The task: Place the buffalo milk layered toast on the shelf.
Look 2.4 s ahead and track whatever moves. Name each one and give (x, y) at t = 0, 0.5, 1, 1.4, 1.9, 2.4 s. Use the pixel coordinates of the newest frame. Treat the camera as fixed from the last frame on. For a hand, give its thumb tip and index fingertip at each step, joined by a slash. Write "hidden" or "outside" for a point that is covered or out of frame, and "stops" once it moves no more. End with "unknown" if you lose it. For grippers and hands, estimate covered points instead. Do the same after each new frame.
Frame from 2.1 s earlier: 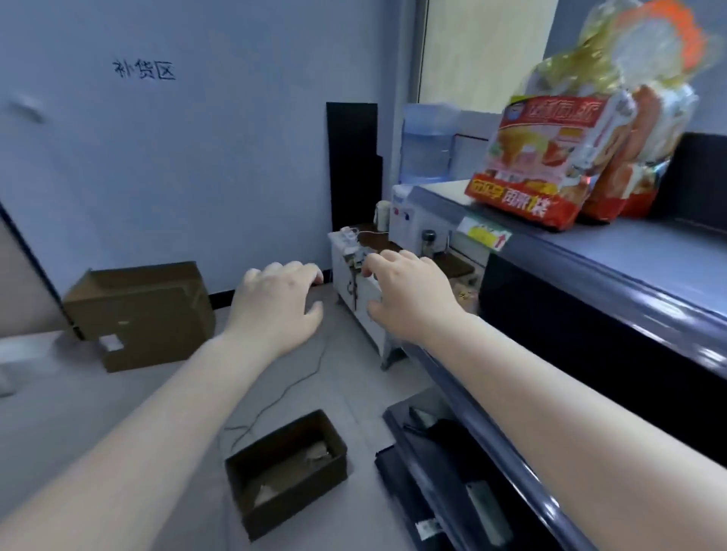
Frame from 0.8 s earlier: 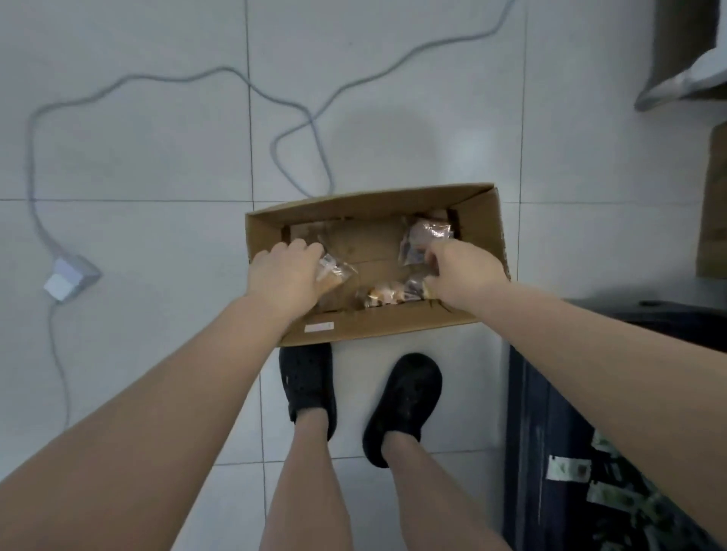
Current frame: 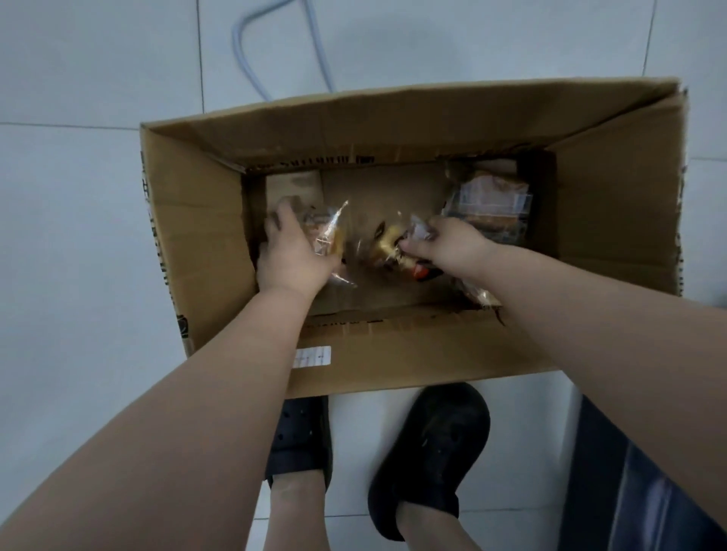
clear-wrapped layered toast pack: (323, 239) (397, 189) hidden hidden hidden hidden
clear-wrapped layered toast pack: (398, 248) (479, 157) hidden hidden hidden hidden
left hand: (334, 258)/(292, 199) (415, 193)/(394, 141) unknown
right hand: (398, 238)/(417, 230) (567, 97)/(494, 157) unknown

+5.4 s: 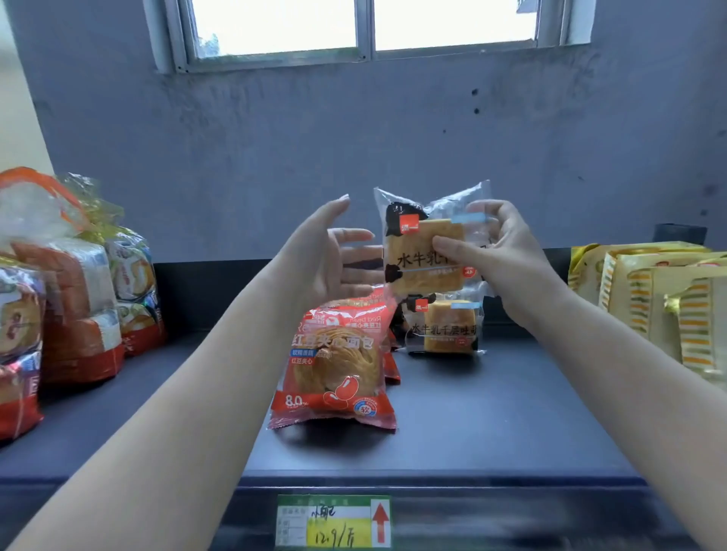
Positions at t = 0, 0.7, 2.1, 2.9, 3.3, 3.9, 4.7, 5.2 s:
clear-wrapped layered toast pack: (432, 247) (441, 334) stops
left hand: (352, 200)/(379, 237) (299, 280)/(285, 270) unknown
right hand: (427, 242)/(459, 205) (436, 263)/(483, 217) outside outside outside outside outside outside

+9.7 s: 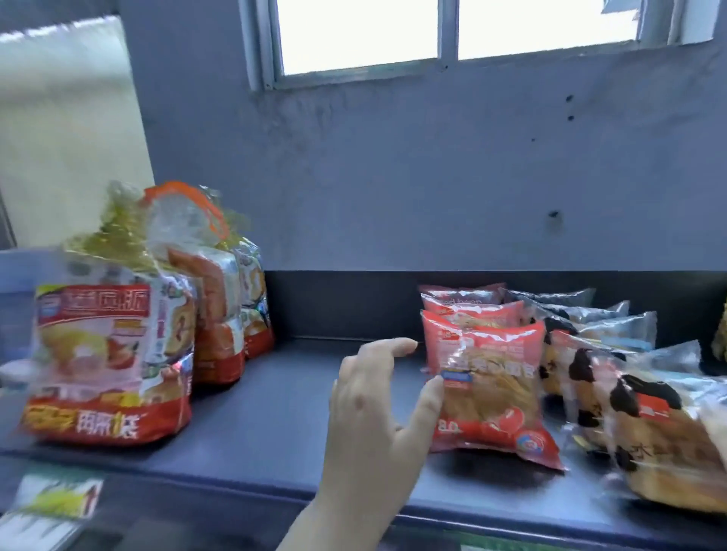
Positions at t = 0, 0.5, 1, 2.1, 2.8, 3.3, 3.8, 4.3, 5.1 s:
large Daliyuan strawberry pie bag: (108, 347) (108, 347) (131, 339) (190, 335) (174, 345) stops
red bean bread pack: (491, 389) (491, 389) (491, 389) (491, 389) (491, 389) (481, 395) (468, 386) (471, 393) (476, 393)

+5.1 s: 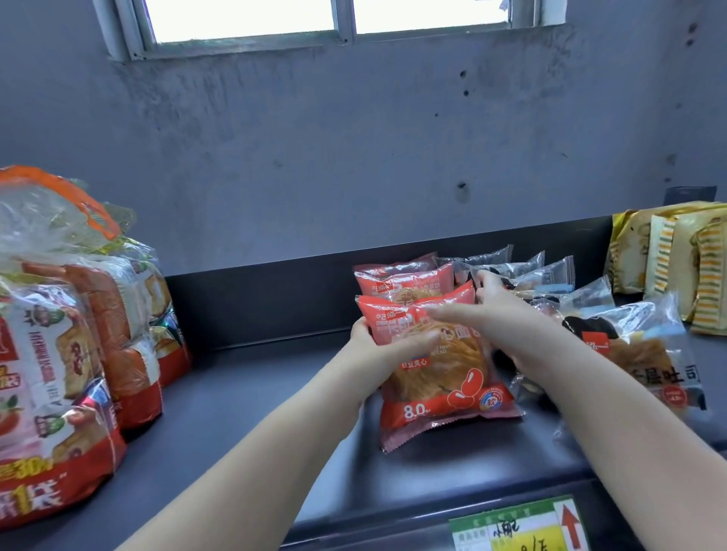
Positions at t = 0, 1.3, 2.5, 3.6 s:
clear-wrapped layered toast pack: (534, 284) (534, 284) (534, 284) (516, 293)
clear-wrapped layered toast pack: (636, 366) (622, 376) stops
red bean bread pack: (437, 366) (422, 357) stops
left hand: (444, 336)/(404, 319) (614, 365)/(527, 294) (572, 270)/(531, 218) (472, 243)/(464, 258)
right hand: (417, 307)/(463, 268) (597, 352)/(654, 277) (546, 225)/(539, 215) (531, 249)/(525, 252)

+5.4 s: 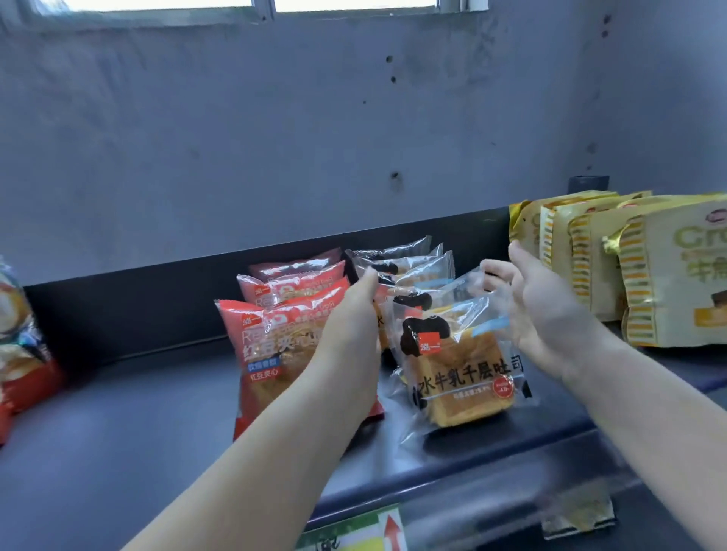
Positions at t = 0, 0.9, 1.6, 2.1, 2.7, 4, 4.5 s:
yellow croissant bag: (679, 275) (679, 275) (679, 275) (699, 276) (689, 278) (720, 274) (720, 274)
left hand: (387, 271)/(408, 266) (375, 253)/(372, 237) (726, 285)/(687, 244) (665, 251)/(619, 236) (633, 235)/(615, 243) (537, 172)/(510, 212) (638, 52)/(622, 59)
right hand: (505, 242)/(467, 265) (526, 233)/(492, 233) outside outside outside/(678, 219) (634, 142)/(604, 184) (665, 74)/(639, 106)

